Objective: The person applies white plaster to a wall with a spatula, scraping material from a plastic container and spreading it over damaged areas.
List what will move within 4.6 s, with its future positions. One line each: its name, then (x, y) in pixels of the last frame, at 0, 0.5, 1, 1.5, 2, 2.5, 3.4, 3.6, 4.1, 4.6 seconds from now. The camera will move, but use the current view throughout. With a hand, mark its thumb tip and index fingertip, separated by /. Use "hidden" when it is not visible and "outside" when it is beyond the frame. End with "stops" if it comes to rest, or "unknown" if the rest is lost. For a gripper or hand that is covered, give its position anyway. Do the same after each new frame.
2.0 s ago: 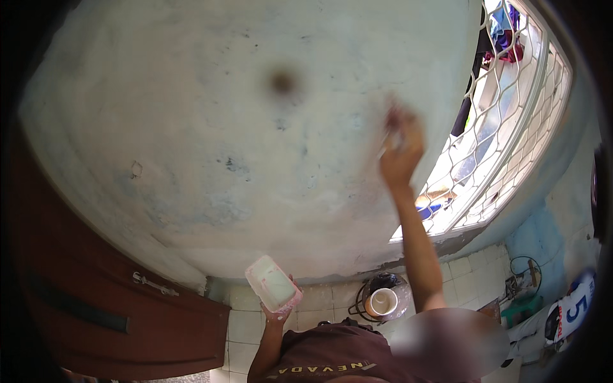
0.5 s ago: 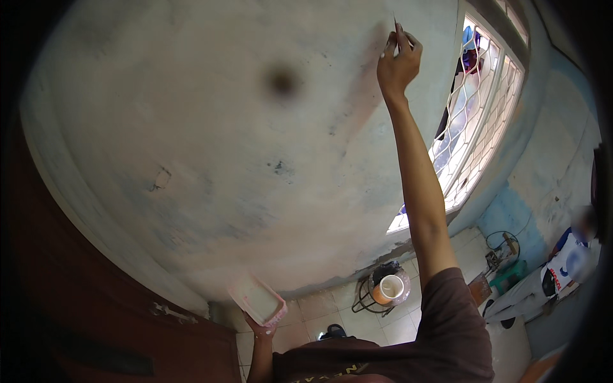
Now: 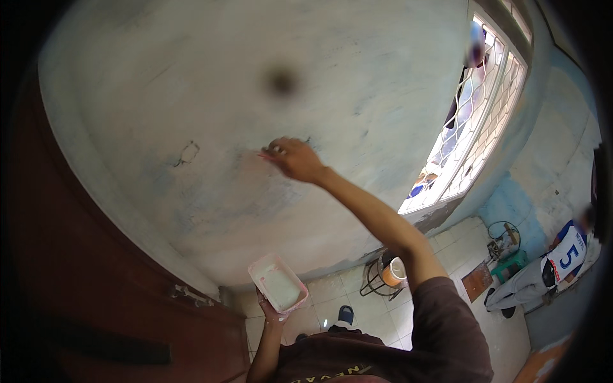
pink plastic plaster container: (278, 284) (251, 305) (243, 310) (241, 308) (240, 317) (244, 328) (302, 307) (307, 305) (305, 304) (299, 300)
red plastic spatula: (267, 153) (257, 94) outside (219, 103) (216, 122) (258, 304) (308, 299) (314, 303) (308, 306) (298, 298)
left hand: (257, 287)/(271, 274) (238, 312)/(248, 298) (231, 318)/(238, 305) (224, 319)/(230, 305) (225, 328)/(230, 313) (230, 339)/(237, 319) (275, 314)/(295, 292) (283, 310)/(303, 290) (280, 310)/(301, 291) (276, 305)/(296, 287)
right hand: (281, 151)/(266, 142) (272, 103)/(270, 95) outside (237, 100)/(215, 98) (231, 125)/(220, 114) (260, 296)/(265, 293) (312, 297)/(309, 291) (317, 303)/(313, 294) (315, 304)/(313, 294) (302, 303)/(297, 291)

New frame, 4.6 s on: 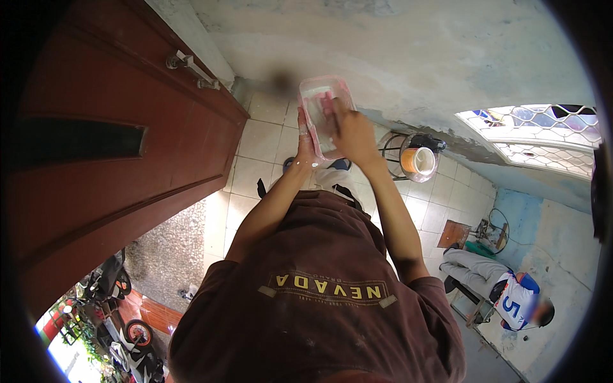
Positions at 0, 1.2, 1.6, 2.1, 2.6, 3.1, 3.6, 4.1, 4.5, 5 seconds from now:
pink plastic plaster container: (327, 117) (331, 117) (323, 114) (327, 109) (321, 106) (316, 104) (308, 102) (315, 102) (315, 101) (310, 102)
red plastic spatula: (329, 112) (335, 99) (342, 97) (348, 96) (341, 103) (331, 95) (321, 92) (307, 101) (314, 100) (323, 90)
left hand: (297, 108)/(331, 100) (299, 105)/(332, 100) (293, 103)/(324, 95) (300, 98)/(331, 92) (293, 96)/(330, 87) (289, 97)/(324, 88) (284, 97)/(314, 85) stops
right hand: (331, 121)/(334, 102) (335, 101)/(338, 89) (340, 98)/(344, 93) (344, 101)/(349, 97) (342, 104)/(347, 103) (329, 92)/(336, 91) (317, 94)/(325, 90) (306, 103)/(313, 92) (321, 99)/(327, 95) (321, 98)/(328, 85)

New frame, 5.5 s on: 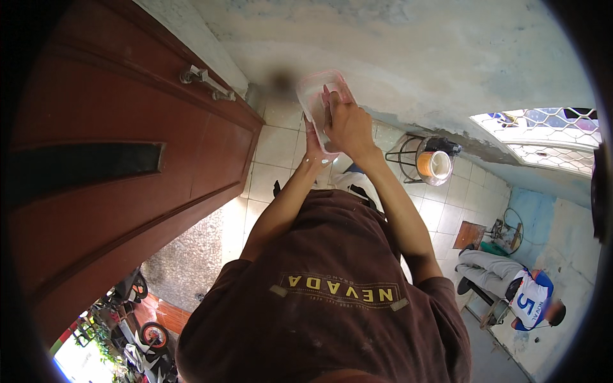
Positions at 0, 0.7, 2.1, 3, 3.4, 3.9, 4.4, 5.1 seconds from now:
pink plastic plaster container: (326, 109) (329, 114) (334, 116) (339, 117) (337, 113) stops
red plastic spatula: (327, 105) (340, 105) (334, 117) (341, 108) (346, 106) (348, 114) (350, 114) (333, 111)
right hand: (332, 106)/(338, 98) (340, 111)/(347, 97) (337, 117)/(344, 114) (341, 111)/(349, 107) (345, 109)/(354, 111) (349, 114)/(356, 117) (351, 114)/(358, 113) (333, 114)/(342, 114)

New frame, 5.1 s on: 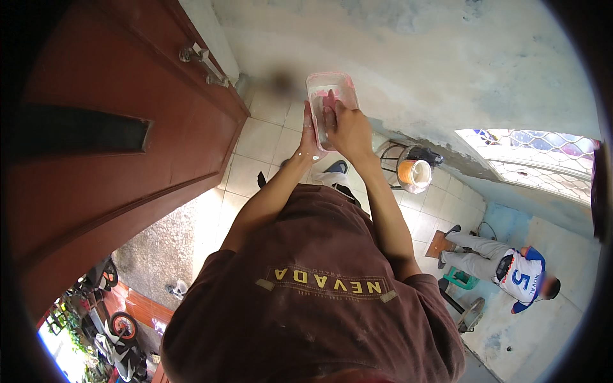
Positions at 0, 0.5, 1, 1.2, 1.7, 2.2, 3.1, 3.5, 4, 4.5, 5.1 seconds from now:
pink plastic plaster container: (332, 109) (334, 112) (333, 111) (339, 111) (337, 112) (335, 108) (369, 101) (367, 103) (368, 111) (365, 132) (361, 139)
red plastic spatula: (329, 108) (339, 110) (347, 107) (340, 112) (339, 111) (371, 112) (461, 99) (545, 97) hidden (557, 57) (562, 67)
left hand: (302, 102)/(333, 97) (306, 103)/(338, 99) (307, 101)/(336, 96) (308, 101)/(340, 98) (307, 101)/(340, 97) (311, 98)/(343, 96) (353, 101)/(365, 92) (355, 103)/(374, 99) (358, 113)/(374, 107) (353, 138)/(366, 129) (348, 144)/(364, 137)
right hand: (329, 111)/(338, 112) (339, 113)/(347, 114) (346, 110)/(353, 111) (341, 113)/(349, 118) (340, 114)/(346, 115) (386, 109)/(378, 115) (469, 113)/(462, 96) (549, 110)/(546, 97) unknown

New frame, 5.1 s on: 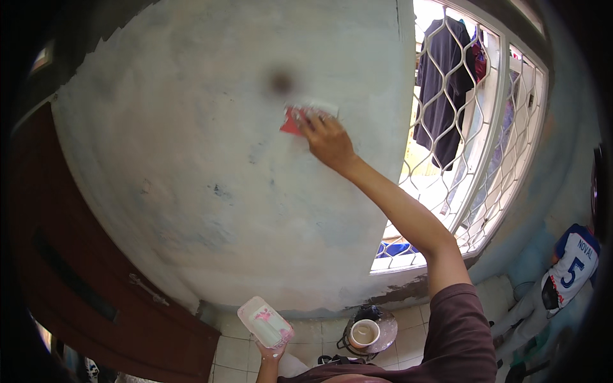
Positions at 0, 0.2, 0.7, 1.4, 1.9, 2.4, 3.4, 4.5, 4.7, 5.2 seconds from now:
pink plastic plaster container: (265, 323) (266, 325) (262, 314) (225, 312) (211, 317) (203, 325) (213, 321) (207, 330) (205, 334) (220, 316)
red plastic spatula: (306, 120) (337, 71) (237, 86) (225, 102) (250, 13) (232, 81) (216, 85) (225, 68) outside (198, 111)
left hand: (255, 330)/(268, 320) (254, 328)/(267, 320) (251, 316)/(265, 308) (214, 313)/(227, 306) (197, 322)/(210, 310) (191, 328)/(204, 319) (201, 325)/(213, 316) (196, 334)/(206, 324) (201, 341)/(208, 330) (210, 320)/(222, 311)
right hand: (315, 126)/(303, 109) (347, 80)/(339, 66) (252, 92)/(238, 75) (239, 110)/(229, 92) (256, 31)/(248, 17) (237, 81)/(241, 78) (222, 93)/(215, 81) (242, 73)/(217, 67) outside (206, 116)/(196, 108)

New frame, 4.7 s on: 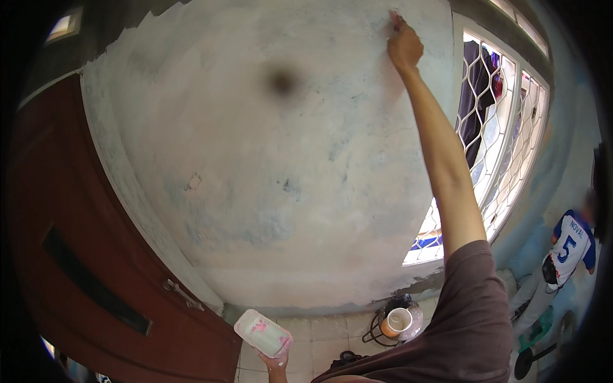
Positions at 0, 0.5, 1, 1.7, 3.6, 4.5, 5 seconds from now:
pink plastic plaster container: (263, 334) (280, 313) (297, 306) (300, 316) (325, 301) (226, 322) (213, 315)
red plastic spatula: (396, 22) (280, 114) (451, 48) (348, 145) (424, 42) (412, 26) (218, 112)
left hand: (260, 341)/(265, 329) (269, 319)/(281, 309) (287, 310)/(299, 300) (286, 319)/(300, 312) (311, 304)/(324, 293) (213, 324)/(223, 314) (200, 317)/(209, 309)
right hand: (394, 22)/(395, 17) (289, 120)/(276, 111) (456, 47)/(463, 50) (363, 149)/(356, 137) (427, 51)/(429, 44) (409, 30)/(414, 24) (223, 118)/(211, 109)

